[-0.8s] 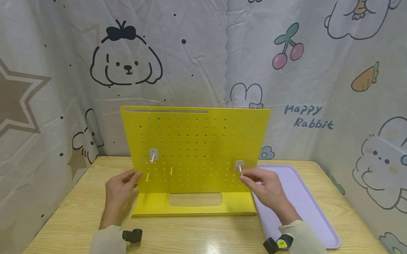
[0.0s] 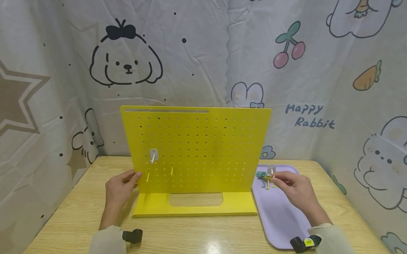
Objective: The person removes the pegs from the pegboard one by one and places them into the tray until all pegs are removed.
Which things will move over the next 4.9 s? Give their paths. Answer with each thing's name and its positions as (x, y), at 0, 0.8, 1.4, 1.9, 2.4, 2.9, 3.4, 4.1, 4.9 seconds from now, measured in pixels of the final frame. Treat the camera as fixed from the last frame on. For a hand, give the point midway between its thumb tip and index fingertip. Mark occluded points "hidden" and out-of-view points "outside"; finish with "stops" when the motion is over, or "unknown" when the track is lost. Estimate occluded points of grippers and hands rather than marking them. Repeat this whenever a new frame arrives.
right hand: (269, 176) (270, 179) (268, 179) (266, 174) (249, 174) (226, 174) (202, 175) (178, 175) (170, 175)

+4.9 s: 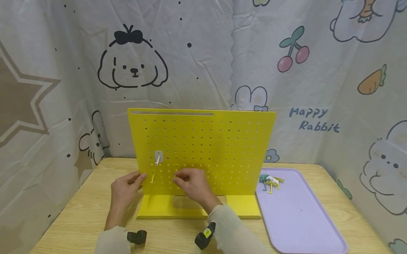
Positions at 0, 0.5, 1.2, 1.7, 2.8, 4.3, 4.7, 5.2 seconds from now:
yellow peg hook: (176, 171) (179, 171) (219, 173) (251, 173) (278, 177) hidden hidden (275, 180)
right hand: (174, 177) (178, 177) (218, 179) (249, 180) (277, 182) (262, 175) (246, 173) (218, 171)

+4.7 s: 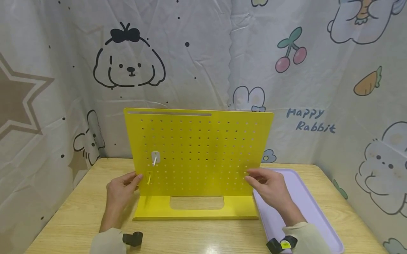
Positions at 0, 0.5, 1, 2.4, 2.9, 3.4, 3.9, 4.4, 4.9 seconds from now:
white peg hook: (155, 157) (155, 157) (155, 157) (155, 157) (155, 157) (171, 161) (205, 166) (240, 171) (265, 174)
right hand: (244, 174) (216, 172) (193, 171) (151, 165) (152, 165) (169, 170) (204, 176) (238, 179) (263, 180)

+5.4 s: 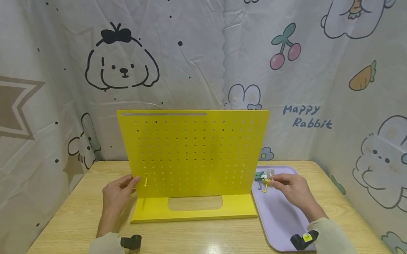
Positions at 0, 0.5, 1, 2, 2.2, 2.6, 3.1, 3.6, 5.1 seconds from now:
right hand: (267, 179) (267, 180) (266, 182) (248, 179) (236, 179) (209, 180) (177, 184) (158, 186) (143, 186)

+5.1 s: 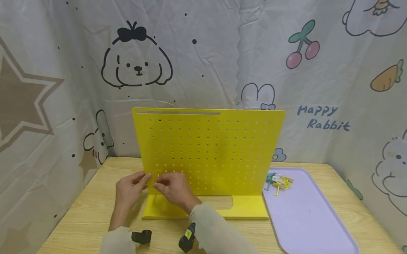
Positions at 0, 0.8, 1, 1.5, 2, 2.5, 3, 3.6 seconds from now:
yellow peg hook: (157, 178) (159, 177) (168, 177) (203, 178) (237, 180) (268, 181) (285, 180) (280, 180)
right hand: (155, 183) (158, 183) (166, 184) (201, 185) (237, 187) (269, 187) (286, 185) (281, 184)

